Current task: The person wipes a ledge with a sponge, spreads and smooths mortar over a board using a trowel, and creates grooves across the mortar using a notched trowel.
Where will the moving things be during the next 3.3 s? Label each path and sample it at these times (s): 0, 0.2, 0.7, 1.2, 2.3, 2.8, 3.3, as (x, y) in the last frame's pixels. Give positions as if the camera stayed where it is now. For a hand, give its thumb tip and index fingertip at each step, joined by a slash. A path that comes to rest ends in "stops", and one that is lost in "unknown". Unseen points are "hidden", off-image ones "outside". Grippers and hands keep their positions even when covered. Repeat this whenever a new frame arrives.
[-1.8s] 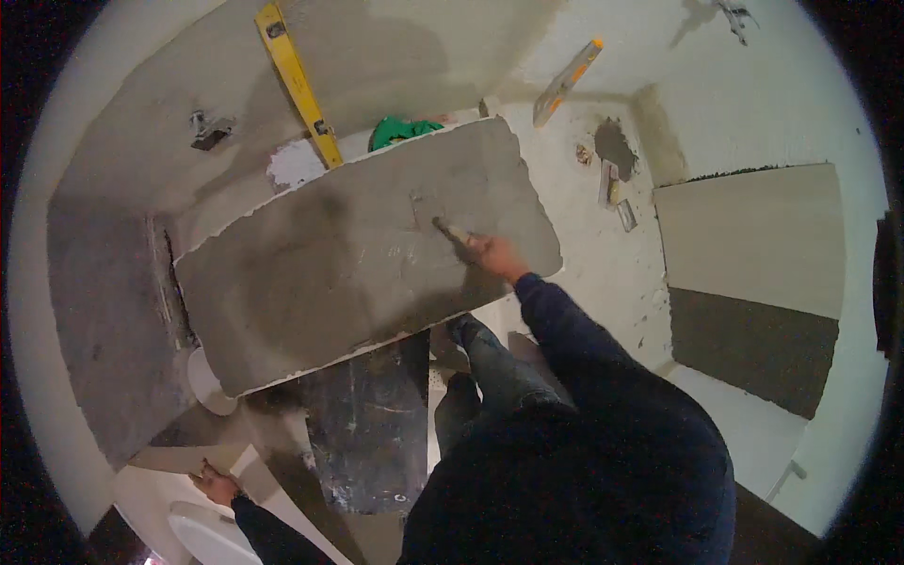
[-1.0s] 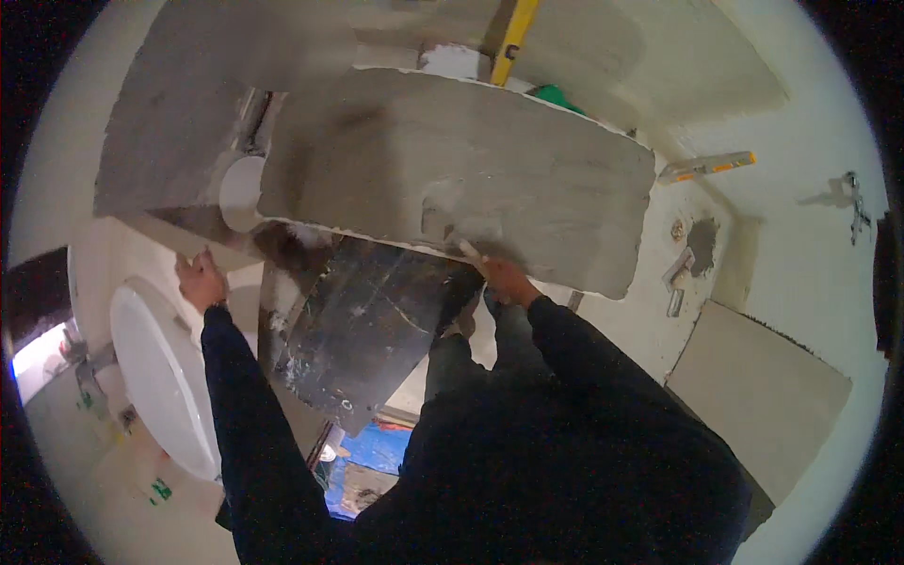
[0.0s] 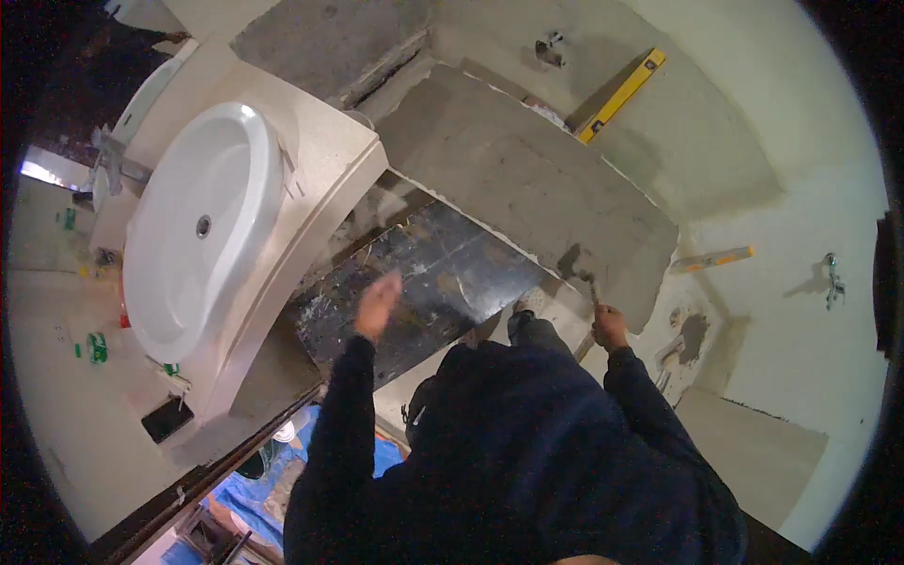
small trowel with wooden handle: (589, 281) (571, 262) (477, 181) (467, 187) (632, 328) (620, 403) (632, 409)
left hand: (395, 288)/(398, 279) (404, 380)/(401, 379) (414, 467)/(415, 466) (457, 463)/(461, 462) (409, 325)/(406, 320) (499, 264)/(497, 256) (650, 245)/(639, 247)
right hand: (598, 304)/(595, 310) (588, 281)/(585, 290) (493, 195)/(493, 191) (489, 172)/(488, 172) (632, 348)/(624, 350) (620, 405)/(620, 412) (638, 408)/(627, 415)

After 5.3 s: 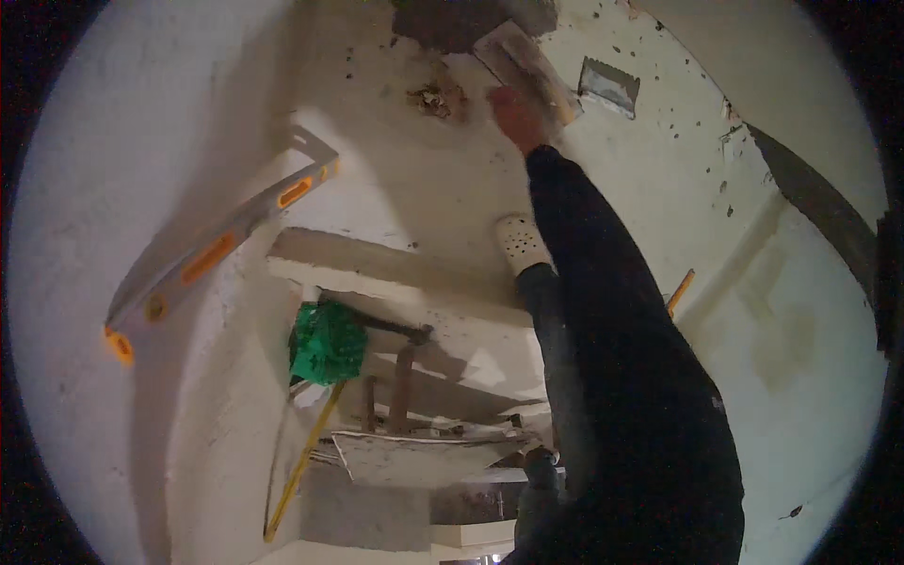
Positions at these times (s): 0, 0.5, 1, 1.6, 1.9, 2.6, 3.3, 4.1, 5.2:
notched trowel with white grip: (609, 86) (598, 79) (622, 253) (655, 449) outside (499, 510) (457, 468) (425, 471) (376, 447)
right hand: (479, 106)/(482, 97) (590, 101)/(596, 93) (640, 241)/(645, 234) (680, 489)/(675, 464) outside (495, 515)/(492, 504) (468, 459)/(467, 454) (420, 462)/(421, 451) (368, 449)/(362, 434)

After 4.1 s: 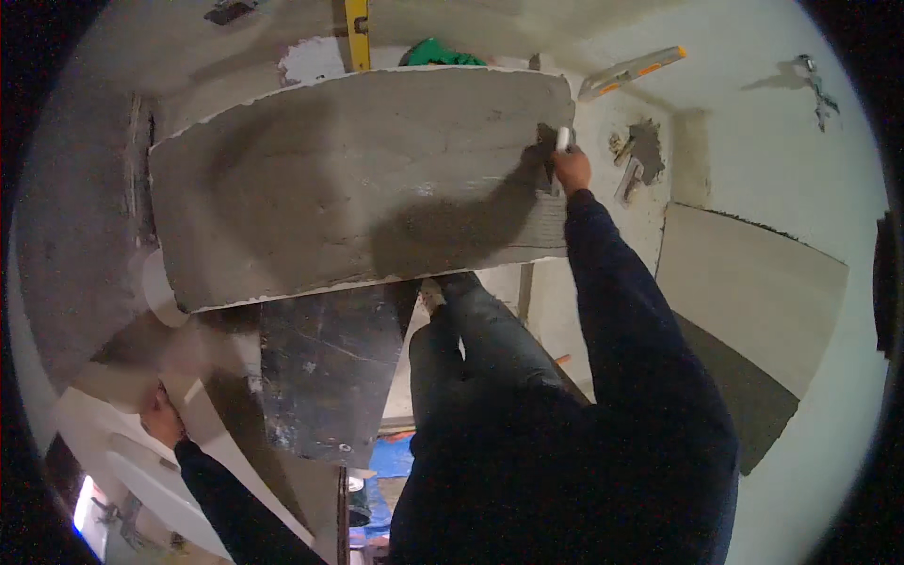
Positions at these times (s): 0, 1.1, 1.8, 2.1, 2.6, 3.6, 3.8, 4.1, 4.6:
notched trowel with white grip: (557, 153) (577, 112) (379, 102) (354, 154) (585, 163) (565, 187) (498, 183) (559, 143) (555, 137)
left hand: (154, 392)/(150, 394) (157, 405)/(155, 410) (163, 398)/(160, 399) (164, 408)/(159, 408) (158, 397)/(155, 400) (386, 360)/(353, 241) (388, 315)/(350, 227) (389, 274)/(352, 194) (365, 250)/(326, 184)
right hand: (534, 151)/(544, 150) (580, 105)/(589, 105) (379, 121)/(386, 117) (367, 174)/(370, 162) (585, 162)/(591, 155) (565, 193)/(576, 188) (506, 201)/(519, 189) (545, 164)/(556, 158) (548, 146)/(553, 148)

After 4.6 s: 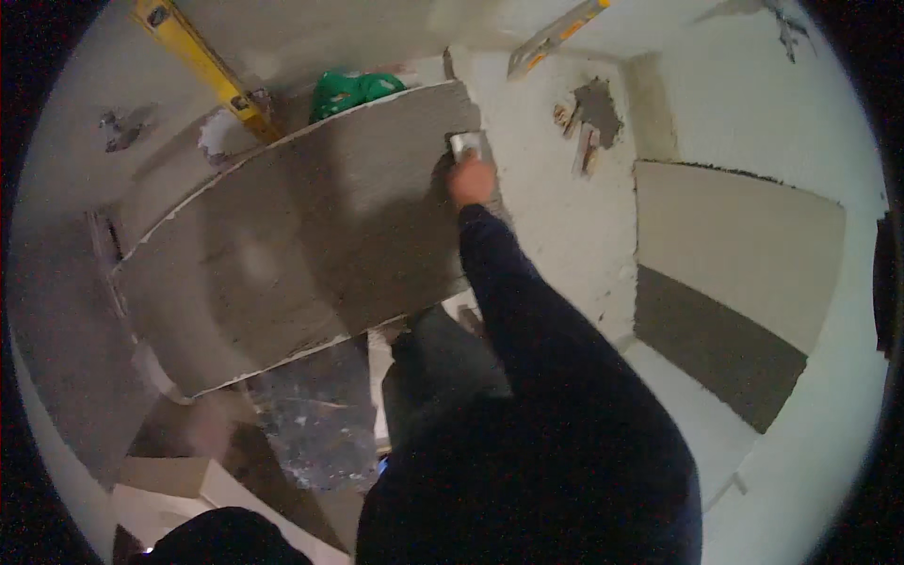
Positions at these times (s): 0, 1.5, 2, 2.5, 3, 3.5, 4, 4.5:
notched trowel with white grip: (465, 148) (362, 189) (435, 240) (455, 233) (289, 308) (372, 212) (224, 303) (279, 181)
left hand: (229, 425)/(195, 380) (237, 443)/(202, 403) unknown
right hand: (459, 162)/(467, 160) (385, 204)/(393, 195) (450, 260)/(454, 248) (457, 247)/(464, 238) (294, 325)/(300, 313) (356, 205)/(370, 191) (242, 306)/(237, 288) (271, 189)/(283, 168)

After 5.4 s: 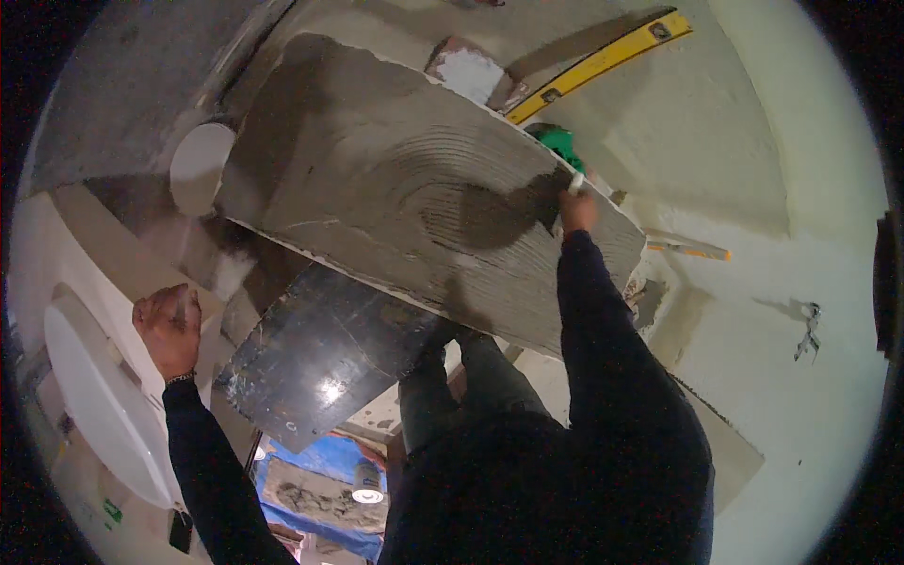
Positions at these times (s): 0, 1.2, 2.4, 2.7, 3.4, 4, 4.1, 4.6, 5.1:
notched trowel with white grip: (564, 198) (339, 113) (488, 245) (396, 195) (494, 308) (529, 211) (473, 190) (317, 160) (395, 87)
left hand: (188, 298)/(181, 290) (192, 293)/(183, 283) (200, 296)/(185, 292) (196, 297)/(183, 289) (197, 286)/(185, 279) (192, 276)/(182, 266) (191, 294)/(180, 285) (185, 288)/(180, 282) (188, 301)/(180, 288)
right hand: (561, 191)/(575, 192) (357, 121)/(358, 105) (480, 237)/(496, 240) (382, 198)/(393, 185) (503, 306)/(496, 307) (527, 202)/(543, 204) (469, 174)/(486, 179) (318, 151)/(329, 138) (384, 93)/(406, 92)

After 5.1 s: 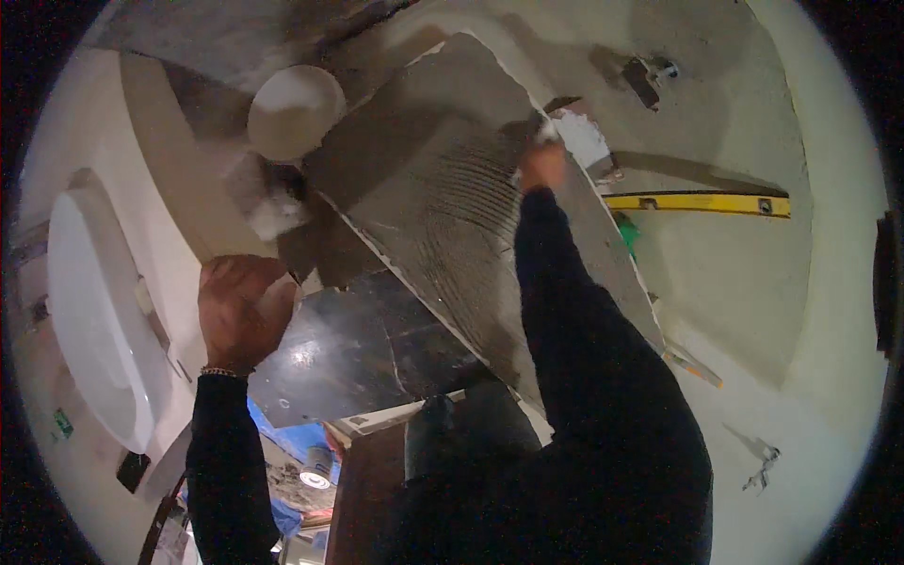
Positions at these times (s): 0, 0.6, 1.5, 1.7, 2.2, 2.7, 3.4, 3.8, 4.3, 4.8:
notched trowel with white grip: (540, 138) (466, 53) (353, 219) (356, 177) (341, 172) (467, 278) (482, 294) (451, 91) (450, 146) (344, 168)
right hand: (528, 139)/(546, 148) (475, 70)/(483, 55) (357, 209)/(354, 197) (382, 174)/(365, 168) (343, 173)/(332, 168) (480, 268)/(463, 264) (492, 290)/(476, 288) (454, 119)/(454, 107) (467, 158)/(465, 145) (352, 171)/(350, 158)

